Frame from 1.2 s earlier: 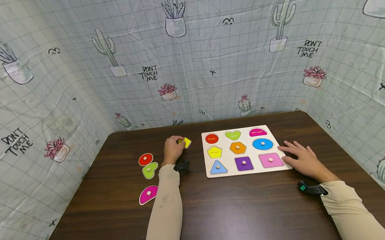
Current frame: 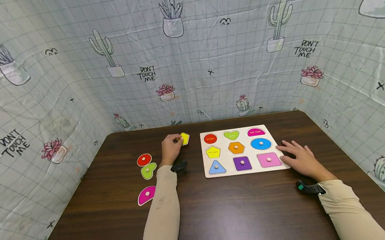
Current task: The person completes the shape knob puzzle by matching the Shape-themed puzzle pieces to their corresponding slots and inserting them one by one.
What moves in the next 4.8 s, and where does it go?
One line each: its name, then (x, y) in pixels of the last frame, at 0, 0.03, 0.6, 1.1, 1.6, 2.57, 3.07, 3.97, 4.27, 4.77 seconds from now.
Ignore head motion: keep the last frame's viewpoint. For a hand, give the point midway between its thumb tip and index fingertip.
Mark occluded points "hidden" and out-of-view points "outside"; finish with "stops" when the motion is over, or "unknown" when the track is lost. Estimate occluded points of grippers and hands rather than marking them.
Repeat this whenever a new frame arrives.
yellow pentagon puzzle piece: (183, 139) (184, 139) (184, 138) (186, 137) (191, 137) (200, 140) (204, 142) (212, 146) stops
left hand: (184, 137) (184, 137) (185, 137) (186, 136) (192, 136) (200, 138) (204, 140) (212, 144) stops

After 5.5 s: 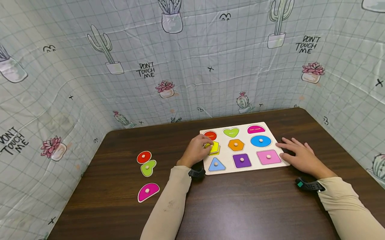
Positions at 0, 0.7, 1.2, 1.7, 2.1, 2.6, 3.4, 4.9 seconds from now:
left hand: (214, 145) (214, 146) (214, 146) (214, 147) (214, 148) (214, 147) (207, 142) (165, 159)

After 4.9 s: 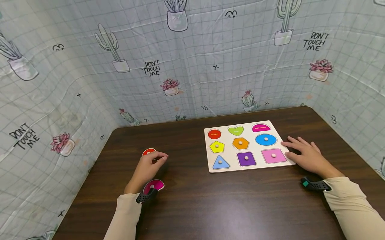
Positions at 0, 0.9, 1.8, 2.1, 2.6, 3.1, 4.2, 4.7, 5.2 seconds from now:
magenta semicircle puzzle piece: (153, 187) (153, 187) (153, 188) (153, 188) (153, 187) (154, 186) (171, 174) (180, 164) (189, 157)
left hand: (169, 157) (155, 174) (157, 180) (157, 182) (157, 182) (156, 182) (173, 172) (183, 163) (190, 157)

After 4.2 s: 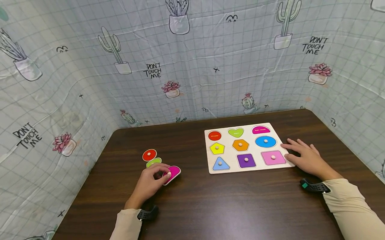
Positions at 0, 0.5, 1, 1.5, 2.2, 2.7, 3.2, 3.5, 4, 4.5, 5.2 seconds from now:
magenta semicircle puzzle piece: (171, 175) (181, 165) (189, 159) (190, 155) (197, 151) (203, 150) (205, 150) (210, 148) (223, 142) (235, 138) (250, 133)
left hand: (173, 173) (183, 164) (191, 158) (192, 155) (198, 150) (204, 148) (206, 149) (210, 147) (223, 141) (235, 137) (249, 133)

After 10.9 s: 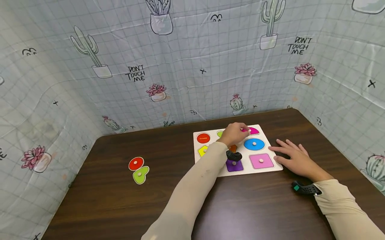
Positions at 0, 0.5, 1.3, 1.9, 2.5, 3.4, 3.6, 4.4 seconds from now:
left hand: (250, 132) (239, 136) (218, 140) (205, 144) (182, 149) (152, 155) (147, 157) (140, 166)

